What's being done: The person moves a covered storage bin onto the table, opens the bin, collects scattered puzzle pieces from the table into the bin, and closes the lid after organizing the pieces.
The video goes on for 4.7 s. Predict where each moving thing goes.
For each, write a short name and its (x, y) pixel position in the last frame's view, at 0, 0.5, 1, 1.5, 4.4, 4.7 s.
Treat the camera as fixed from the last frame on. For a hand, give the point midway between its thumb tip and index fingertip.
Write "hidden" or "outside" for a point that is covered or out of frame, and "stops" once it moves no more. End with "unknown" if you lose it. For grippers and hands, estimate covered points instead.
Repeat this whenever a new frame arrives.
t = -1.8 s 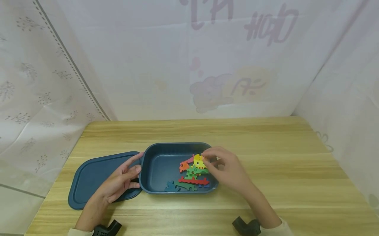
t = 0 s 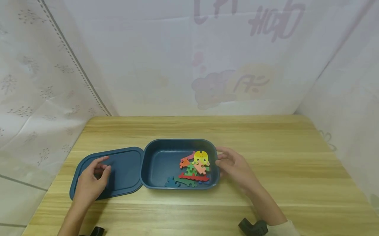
dark blue bin lid: (108, 173) (109, 173) (109, 174) (109, 174) (133, 163) (143, 164)
left hand: (115, 163) (84, 172) (80, 180) (80, 178) (102, 162) (112, 162)

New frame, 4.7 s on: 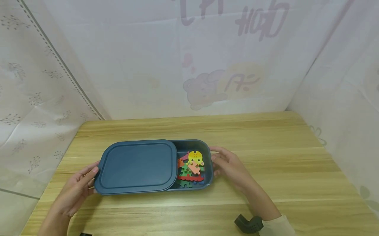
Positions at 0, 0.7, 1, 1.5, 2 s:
dark blue bin lid: (137, 167) (160, 166) (165, 165) (172, 165) (173, 165)
left hand: (105, 167) (129, 166) (134, 167) (141, 169) (142, 167)

